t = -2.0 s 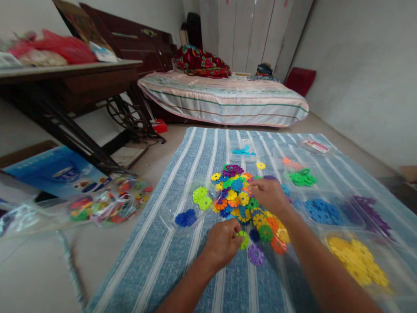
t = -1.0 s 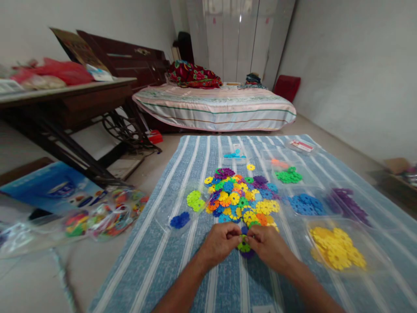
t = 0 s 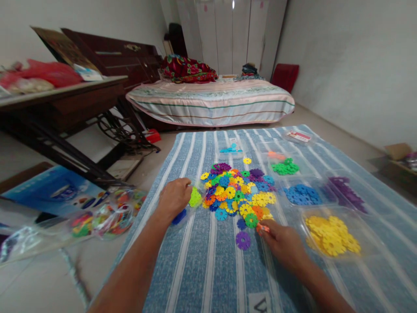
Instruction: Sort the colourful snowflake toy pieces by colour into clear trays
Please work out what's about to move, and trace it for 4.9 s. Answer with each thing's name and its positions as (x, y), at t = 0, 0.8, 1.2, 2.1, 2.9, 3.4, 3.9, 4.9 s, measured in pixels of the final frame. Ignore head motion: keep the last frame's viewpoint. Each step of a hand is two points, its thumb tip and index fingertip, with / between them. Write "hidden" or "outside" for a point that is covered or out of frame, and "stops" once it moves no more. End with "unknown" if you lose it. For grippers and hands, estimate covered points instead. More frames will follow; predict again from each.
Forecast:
left hand: (192, 188)/(194, 191) (245, 244)/(241, 237) (241, 243)/(241, 239) (242, 240)/(245, 240) (218, 211)/(215, 201) (225, 212)/(215, 200) (228, 209)/(218, 197) (225, 207)/(228, 198)
right hand: (262, 229)/(258, 226) (266, 195)/(266, 200) (257, 210)/(256, 213) (250, 238)/(251, 246) (346, 193)/(356, 193) (258, 214)/(255, 212) (243, 177)/(248, 171) (247, 202)/(240, 202)

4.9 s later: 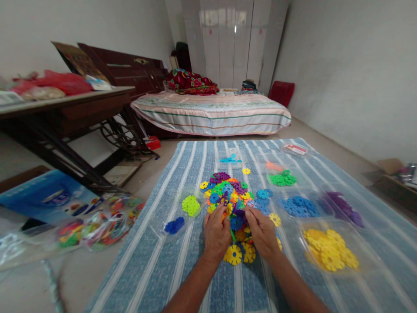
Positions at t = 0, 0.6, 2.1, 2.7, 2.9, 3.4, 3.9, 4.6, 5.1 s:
purple snowflake piece: hidden hidden hidden (243, 215) (244, 214) (246, 220) (366, 196) hidden hidden
purple snowflake piece: hidden hidden hidden hidden hidden hidden hidden (257, 219) (285, 203)
left hand: (225, 217)/(228, 208) (225, 207)/(227, 202) (239, 221)/(232, 202) (223, 212)/(223, 206) stops
right hand: (247, 213)/(241, 212) (258, 204)/(250, 206) (250, 200)/(250, 201) (300, 202)/(299, 202) (244, 217)/(244, 211) (241, 218)/(240, 222) (363, 189)/(367, 187) (266, 221)/(260, 224) (285, 204)/(287, 209)

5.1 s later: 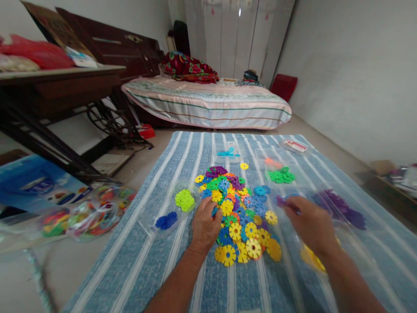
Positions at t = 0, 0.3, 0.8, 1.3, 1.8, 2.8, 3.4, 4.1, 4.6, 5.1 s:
purple snowflake piece: (283, 203) (359, 203) hidden hidden hidden hidden hidden hidden hidden hidden
left hand: (217, 208)/(218, 205) (218, 209)/(218, 206) (218, 209)/(219, 206) (219, 209)/(219, 208) (218, 209)/(220, 208) (219, 209)/(220, 208) (223, 211)/(221, 205) (222, 214)/(224, 204) (225, 216)/(227, 207) (231, 222)/(233, 213)
right hand: (284, 203)/(285, 209) (355, 204)/(363, 204) (267, 225)/(260, 224) (259, 226)/(259, 226) (261, 225)/(256, 221) (257, 226)/(256, 232) (340, 198)/(343, 199) (239, 203)/(239, 211) (342, 200)/(346, 203) (262, 214)/(259, 214)

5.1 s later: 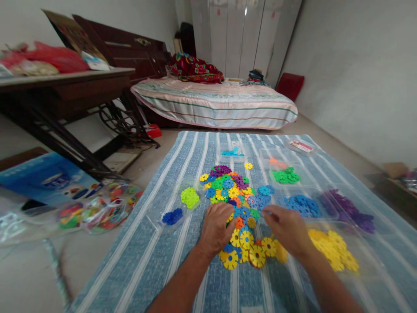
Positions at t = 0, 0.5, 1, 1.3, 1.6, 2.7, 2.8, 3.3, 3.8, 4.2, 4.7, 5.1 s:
orange snowflake piece: hidden hidden hidden hidden (216, 243) (216, 243) (216, 243) (223, 242) (226, 244) (240, 226) hidden hidden
left hand: (235, 219)/(237, 211) (233, 227)/(237, 222) (230, 222)/(231, 212) (232, 223)/(235, 226) (193, 204)/(196, 206) (217, 249)/(217, 233) (217, 247)/(217, 233) (217, 241)/(221, 235) (223, 242)/(223, 239) (219, 239)/(218, 238) (217, 238)/(218, 238) (218, 238)/(220, 235)
right hand: (265, 212)/(262, 213) (237, 207)/(234, 205) (241, 209)/(242, 215) (238, 221)/(238, 228) (256, 228)/(252, 232) (261, 254)/(262, 246) (260, 255)/(261, 246) (249, 246)/(246, 242) (231, 243)/(235, 247) (243, 216)/(249, 223) unknown

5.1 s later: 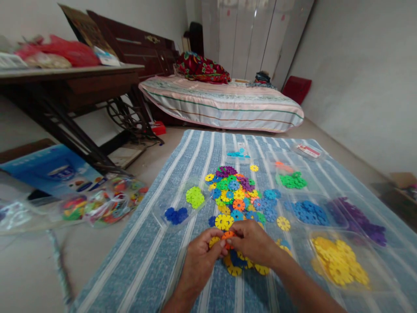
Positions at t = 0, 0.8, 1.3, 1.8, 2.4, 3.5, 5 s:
yellow snowflake piece: (214, 243) (218, 237) (220, 234) (222, 236) (222, 235) (224, 236) (223, 239)
green snowflake piece: hidden (237, 236) (237, 236) (237, 236) (237, 236) (300, 177) hidden
left hand: (224, 240)/(225, 236) (222, 243)/(226, 229) (221, 241)/(222, 223) (222, 239)/(224, 232) (223, 241)/(226, 230) (224, 243)/(226, 232) (224, 243)/(223, 236)
right hand: (231, 240)/(234, 249) (249, 211)/(247, 212) (240, 218)/(239, 217) (248, 176)/(250, 180) (242, 224)/(241, 227) (292, 180)/(294, 181) unknown

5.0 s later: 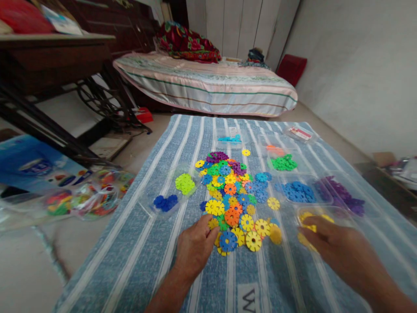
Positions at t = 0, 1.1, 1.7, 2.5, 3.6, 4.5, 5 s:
yellow snowflake piece: (253, 241) (273, 254) hidden hidden hidden hidden hidden
left hand: (214, 227)/(214, 221) (218, 229)/(212, 238) (217, 225)/(213, 234) stops

